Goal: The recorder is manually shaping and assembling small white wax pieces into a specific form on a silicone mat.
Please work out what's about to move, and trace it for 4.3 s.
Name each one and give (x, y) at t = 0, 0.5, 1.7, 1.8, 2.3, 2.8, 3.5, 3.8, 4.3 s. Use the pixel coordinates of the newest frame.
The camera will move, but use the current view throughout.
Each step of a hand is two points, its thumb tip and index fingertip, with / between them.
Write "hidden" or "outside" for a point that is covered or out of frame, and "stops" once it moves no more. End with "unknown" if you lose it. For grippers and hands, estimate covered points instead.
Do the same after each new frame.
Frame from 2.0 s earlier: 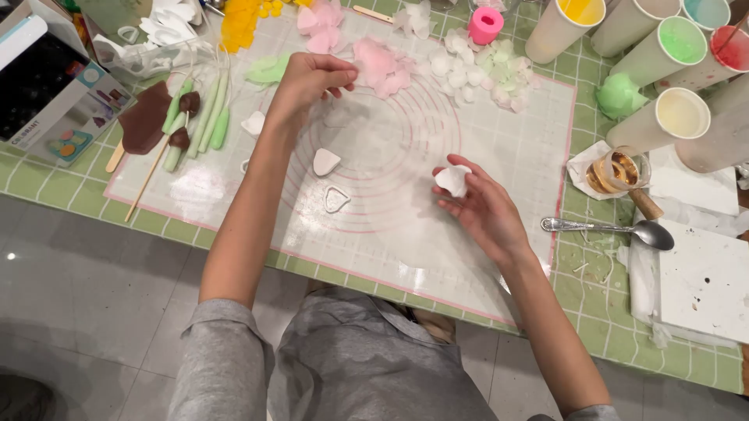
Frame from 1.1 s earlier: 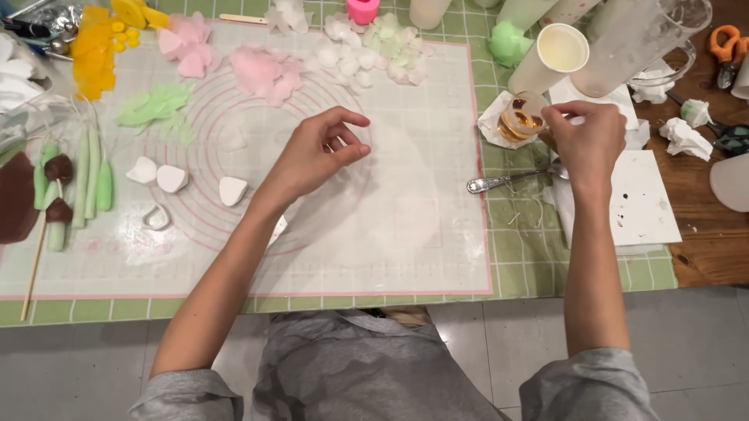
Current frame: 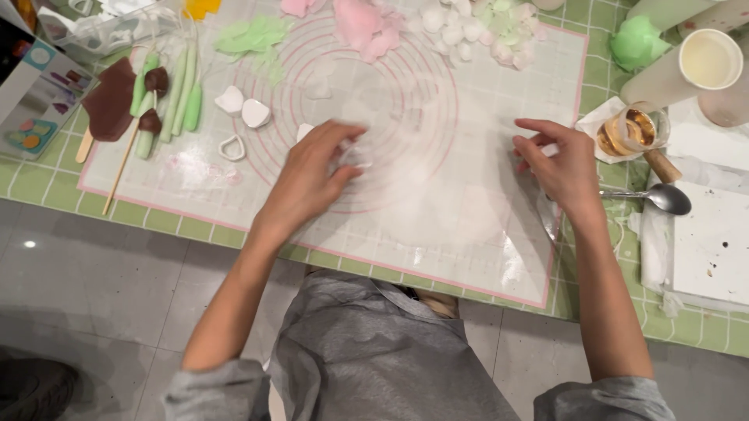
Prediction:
white petal-shaped outline cutter: (349, 154) (451, 103) (458, 94) (458, 92) (457, 91) (452, 94) (455, 103) (462, 105) (463, 86)
white petal mold half, curved face: (549, 150) (504, 119) hidden hidden hidden hidden hidden hidden (506, 110)
left hand: (358, 172)/(361, 131) (447, 115)/(465, 73) (449, 105)/(453, 87) (451, 100)/(455, 85) (450, 102)/(452, 79) (457, 113)/(455, 83) (435, 108)/(466, 80) (441, 110)/(476, 87) (454, 95)/(468, 76)
right hand: (517, 142)/(516, 124) (467, 125)/(476, 92) (463, 113)/(465, 100) (461, 111)/(461, 94) (458, 110)/(463, 86) (470, 129)/(476, 93) (467, 129)/(476, 93) (459, 123)/(464, 112) (474, 102)/(475, 90)

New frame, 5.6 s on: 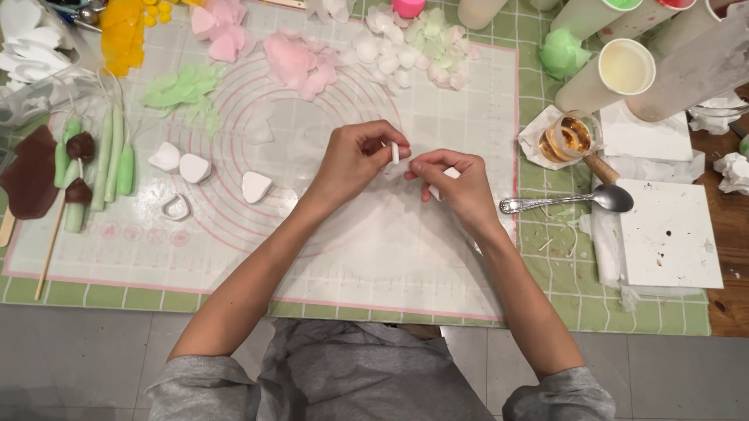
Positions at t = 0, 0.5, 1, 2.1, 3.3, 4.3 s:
white petal-shaped outline cutter: (394, 152) (356, 147) (318, 143) stops
white petal mold half, curved face: (445, 180) (446, 182) (438, 184) (404, 179) hidden hidden
white petal mold half, flat back: (255, 186) (255, 186) (255, 186) (255, 186) (418, 164) (453, 146)
thin translucent white wax petal: (399, 170) (404, 159) (409, 149) (402, 175) hidden hidden
left hand: (397, 148)/(402, 149) (340, 124)/(355, 107) (401, 149)/(396, 151) (402, 166)/(390, 152) (402, 174)/(430, 155) (435, 135)/(453, 132)
right hand: (416, 166)/(410, 168) (425, 161)/(416, 164) (452, 141)/(414, 153) (421, 158)/(395, 149) (448, 135)/(413, 145) (443, 147)/(440, 136)

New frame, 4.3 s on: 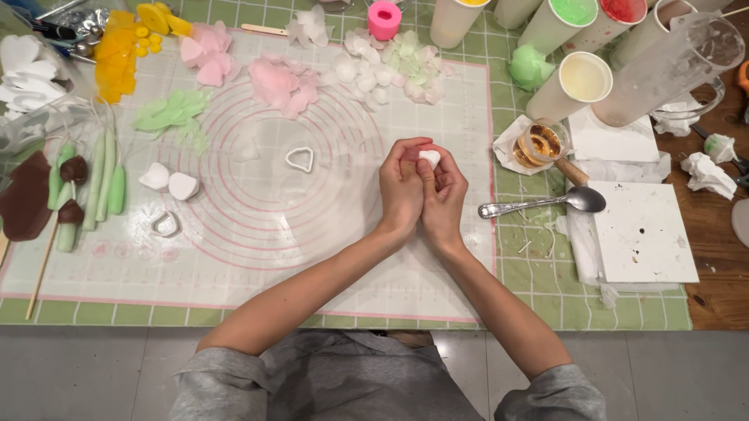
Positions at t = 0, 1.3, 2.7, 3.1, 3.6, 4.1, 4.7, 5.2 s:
white petal-shaped outline cutter: (300, 159) (300, 159) (300, 159) (300, 159) (320, 171) (325, 185) (329, 181) (326, 175)
white petal mold half, curved face: hidden (379, 175) (391, 175) (449, 184) (410, 189) hidden hidden hidden
white petal mold half, flat back: (429, 158) (275, 195) (248, 220) stops
thin translucent white wax petal: hidden (370, 179) hidden hidden (239, 156) stops
left hand: (413, 148)/(430, 145) (306, 205)/(280, 179) (291, 129)/(292, 123) (295, 158)/(287, 138) (308, 161)/(317, 154) (314, 174)/(321, 161) (325, 189)/(319, 176) (322, 190)/(315, 173)
right hand: (421, 159)/(417, 149) (391, 176)/(369, 157) (411, 163)/(382, 171) (462, 152)/(452, 174) (377, 194)/(373, 177) (333, 199)/(333, 175) (334, 195)/(338, 178) (335, 190)/(340, 175)

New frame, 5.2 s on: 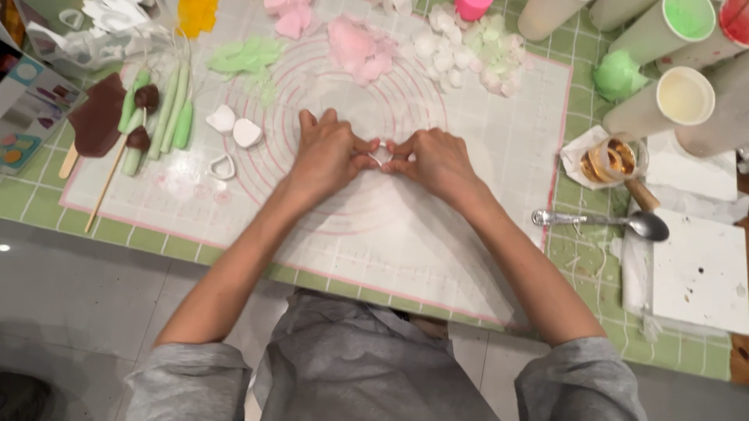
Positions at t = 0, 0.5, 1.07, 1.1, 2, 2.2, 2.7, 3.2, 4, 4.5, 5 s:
white petal-shaped outline cutter: (380, 153) (378, 160) (377, 170) (376, 170) (384, 170) (384, 169) (380, 164) (417, 138) (445, 162) (438, 153) (374, 141)
white petal mold half, curved face: hidden hidden hidden hidden (409, 169) (410, 171) (410, 172) (459, 162) (493, 184) (484, 182) (467, 188)
thin translucent white wax petal: hidden hidden hidden hidden hidden hidden (380, 165) (416, 134) (442, 161) (437, 171) (435, 165)
left hand: (373, 168)/(369, 149) (389, 174)/(379, 147) (374, 179)/(386, 146) (370, 178)/(386, 146) (382, 178)/(389, 158) (382, 172)/(384, 161) (377, 173)/(382, 154) (411, 139)/(411, 121) (447, 157)/(449, 150) (430, 148)/(440, 148) (388, 117)/(397, 105)
right hand: (386, 170)/(393, 157) (399, 183)/(399, 156) (394, 188)/(396, 157) (393, 188)/(395, 157) (386, 181)/(392, 176) (386, 180)/(395, 178) (383, 176)/(392, 176) (424, 153)/(431, 120) (450, 172)/(455, 150) (453, 171)/(448, 171) (459, 165)/(449, 170)

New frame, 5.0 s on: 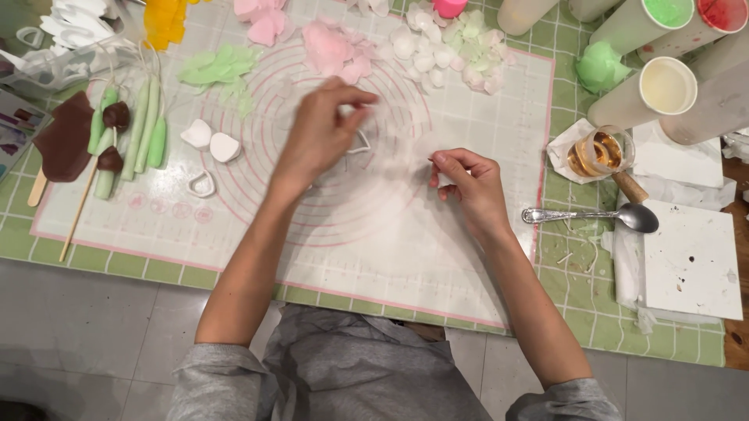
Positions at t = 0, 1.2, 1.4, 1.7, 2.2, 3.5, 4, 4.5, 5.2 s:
white petal mold half, curved face: (448, 179) (422, 161) (425, 154) (421, 156) hidden hidden hidden (413, 156) (428, 167)
white petal mold half, flat back: (289, 179) (289, 179) (298, 170) (313, 156) (426, 160) (459, 153) (454, 148) (339, 167) (307, 167)
thin translucent white wax petal: (415, 158) (420, 159) (425, 153) (421, 154) hidden hidden hidden (413, 154) (403, 167)
left hand: (366, 112)/(374, 98) (425, 151)/(414, 138) (324, 166)/(302, 138) (319, 176)/(312, 141) (416, 178)/(434, 143) (441, 149)/(461, 137) (455, 166)/(453, 122) (354, 187)/(336, 160) (394, 155)/(394, 148)
right hand: (440, 156)/(430, 162) (439, 152)/(413, 148) (444, 149)/(415, 141) (449, 141)/(411, 141) (458, 139)/(420, 147) (450, 152)/(447, 138) (473, 134)/(439, 129) (439, 150)/(408, 138) (436, 174)/(427, 158)

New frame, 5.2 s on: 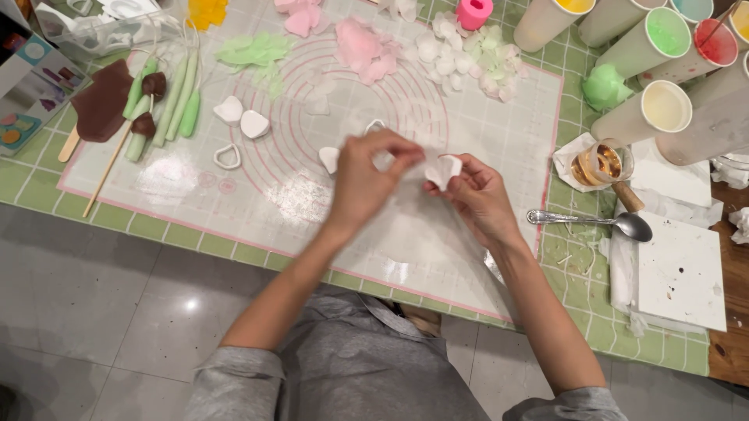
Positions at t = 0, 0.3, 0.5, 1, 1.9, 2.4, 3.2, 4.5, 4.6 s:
white petal-shaped outline cutter: (374, 126) (374, 126) (375, 126) (412, 168) stops
white petal mold half, curved face: (442, 171) (506, 175) (521, 179) (456, 178) hidden hidden (442, 179) (436, 181) (442, 178)
thin translucent white wax petal: (421, 167) (394, 147) (377, 134) (338, 104) stops
left hand: (414, 155)/(415, 148) (347, 95)/(339, 68) (380, 145)/(375, 112) (402, 181)/(416, 158) (401, 183)/(401, 171) (400, 178)/(402, 162) (398, 177)/(401, 158) (398, 177)/(402, 167) (405, 175)/(401, 161)
right hand: (450, 177)/(441, 162) (528, 159)/(504, 153) (533, 156)/(520, 164) (423, 188)/(426, 154) (412, 186)/(412, 174) (407, 182)/(413, 173) (411, 199)/(413, 158) (407, 184)/(411, 178) (411, 179)/(414, 169)

